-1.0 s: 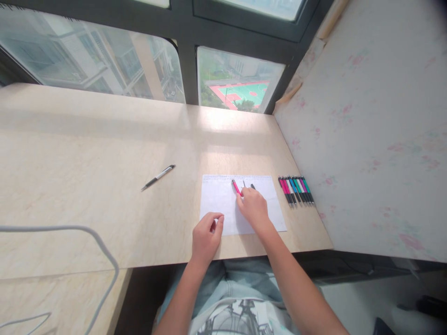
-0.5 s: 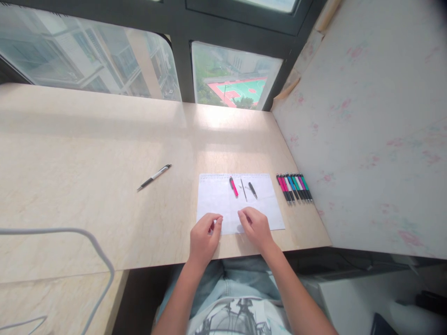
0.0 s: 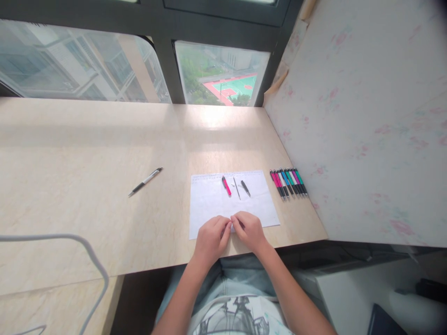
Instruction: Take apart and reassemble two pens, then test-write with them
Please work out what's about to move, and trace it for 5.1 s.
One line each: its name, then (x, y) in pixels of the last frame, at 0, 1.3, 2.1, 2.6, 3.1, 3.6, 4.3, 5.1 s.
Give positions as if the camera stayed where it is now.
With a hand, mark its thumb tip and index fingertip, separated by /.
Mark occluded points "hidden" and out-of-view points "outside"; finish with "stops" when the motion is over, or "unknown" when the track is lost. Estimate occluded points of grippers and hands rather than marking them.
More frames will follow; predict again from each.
pink pen barrel: (226, 186) (226, 186) (217, 194) (214, 209) (215, 215) stops
small white pen clicker piece: (233, 186) (233, 186) (233, 186) (233, 186) (234, 186) (233, 205) (228, 216) hidden
left hand: (230, 226)/(231, 229) (229, 225)/(231, 229) (221, 222)/(222, 215) (212, 210)/(216, 209) (214, 216)/(218, 214) (214, 216)/(218, 213) stops
right hand: (234, 219)/(235, 228) (232, 215)/(232, 223) (227, 201)/(226, 201) (236, 203)/(234, 204) (236, 186)/(234, 186) (235, 206)/(234, 205) (231, 217)/(228, 217) (240, 197)/(238, 192)

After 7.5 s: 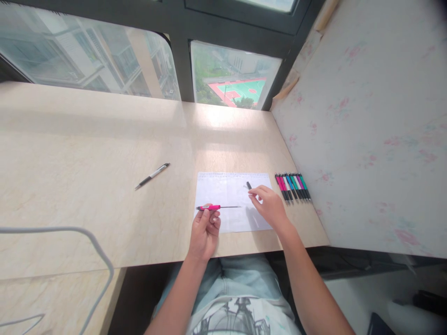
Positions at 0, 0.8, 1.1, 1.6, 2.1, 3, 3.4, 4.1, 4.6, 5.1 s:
pink pen barrel: (209, 207) (211, 209) (213, 208) (214, 208) (218, 211) (215, 209) (215, 208) (215, 209) (218, 210) (218, 211)
thin ink refill: (228, 207) (230, 208) (233, 208) (235, 208) (238, 211) (235, 209) (235, 208) (236, 208) hidden hidden
black pen grip section: (249, 186) (249, 186) (249, 186) (249, 186) (249, 186) (249, 191) (258, 201) (258, 208) (241, 211) (242, 212)
small pen spring: (244, 186) (245, 188) (253, 200) (251, 209) (244, 211) (243, 209) (244, 208) (244, 208) hidden hidden
left hand: (207, 211)/(208, 207) (211, 212)/(212, 207) (214, 211)/(213, 206) (215, 211)/(214, 207) (219, 213)/(219, 210) (215, 211)/(216, 208) (216, 212)/(215, 208) (216, 211)/(215, 207) (219, 213)/(219, 209) (219, 213)/(220, 210)
right hand: (250, 196)/(248, 197) (248, 196)/(243, 192) (254, 202)/(253, 202) (254, 210)/(254, 209) (244, 212)/(245, 211) (256, 196)/(253, 195) (266, 207)/(266, 203) (269, 211)/(267, 208) (253, 214)/(249, 212) (254, 215)/(250, 214)

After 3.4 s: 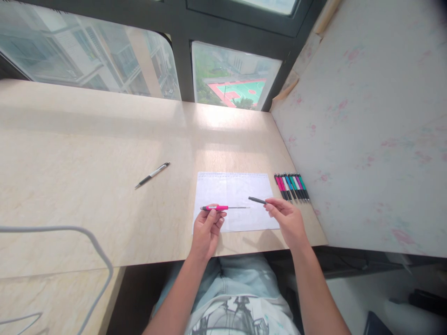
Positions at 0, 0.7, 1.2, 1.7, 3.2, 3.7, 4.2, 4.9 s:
black pen grip section: (258, 200) (258, 207) (241, 210) (242, 211) (243, 215) stops
right hand: (266, 206)/(265, 203) (269, 211)/(266, 208) (253, 213)/(249, 211) (254, 214)/(251, 213) (250, 214)/(252, 228) (253, 212)/(253, 225) (250, 216)/(248, 219) (251, 213)/(250, 226)

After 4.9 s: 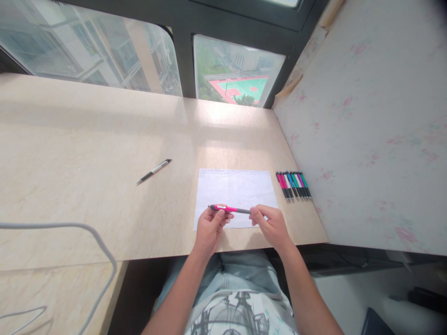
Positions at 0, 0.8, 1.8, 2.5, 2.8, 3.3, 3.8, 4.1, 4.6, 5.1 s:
pink pen barrel: (223, 207) (221, 209) (220, 208) (220, 208) (220, 207) (258, 201) (283, 206) stops
black pen grip section: (244, 211) (241, 212) (239, 213) (239, 214) (238, 215) (246, 216) (262, 216) (265, 214) stops
left hand: (225, 211)/(224, 208) (222, 209)/(223, 208) (221, 208)/(222, 207) (223, 209)/(223, 207) (222, 208)/(222, 206) (240, 223)/(240, 228) (212, 213)/(215, 217) (215, 213)/(217, 218) stops
right hand: (252, 210)/(252, 223) (250, 217)/(248, 221) (248, 212)/(247, 227) (248, 214)/(249, 230) (245, 215)/(242, 227) (264, 195)/(255, 197) (293, 196)/(292, 208) (298, 195)/(296, 207) stops

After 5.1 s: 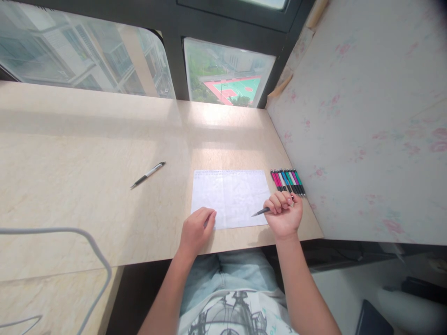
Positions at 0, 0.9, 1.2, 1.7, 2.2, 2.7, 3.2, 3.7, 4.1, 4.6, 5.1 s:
pink pen barrel: (280, 204) (243, 188) (227, 178) (218, 182) (217, 180) (217, 180) (218, 178) (219, 178) (217, 179) (225, 177) (239, 183)
black pen grip section: (262, 212) (225, 184) (210, 180) hidden hidden hidden hidden hidden hidden hidden (236, 200)
left hand: (214, 216)/(215, 219) (208, 210)/(213, 202) stops
right hand: (292, 193)/(292, 205) (240, 179)/(226, 183) (209, 173)/(211, 182) (203, 174)/(204, 179) (203, 175)/(206, 184) (203, 175)/(206, 184) (205, 175)/(207, 183) (205, 174)/(207, 183) (204, 175)/(207, 183) (209, 173)/(212, 181) (232, 180)/(235, 175)

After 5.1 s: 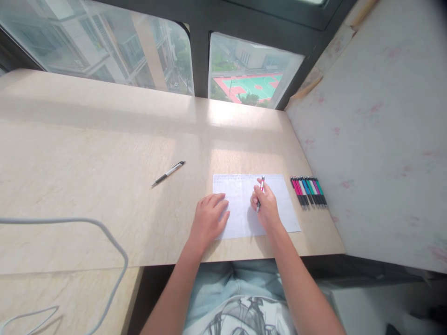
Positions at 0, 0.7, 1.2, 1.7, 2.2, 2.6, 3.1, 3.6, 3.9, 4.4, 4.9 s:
pink pen barrel: (262, 188) (295, 209) (279, 204) (274, 203) (286, 196) (294, 185) (293, 184) (293, 183) (293, 183) (293, 183) (296, 185)
black pen grip section: (258, 206) (279, 229) hidden hidden hidden hidden hidden hidden hidden hidden (301, 201)
left hand: (227, 212)/(230, 205) (262, 235)/(268, 229) (259, 233)/(264, 225) (253, 231)/(259, 225) (250, 232)/(255, 225) stops
right hand: (256, 186)/(256, 180) (282, 210)/(288, 196) (276, 213)/(273, 202) (274, 216)/(274, 218) (288, 208)/(288, 209) (296, 195)/(296, 197) (296, 193)/(296, 195) (296, 194)/(296, 195) (296, 194)/(296, 195) (297, 194)/(296, 195) (268, 211)/(263, 211)

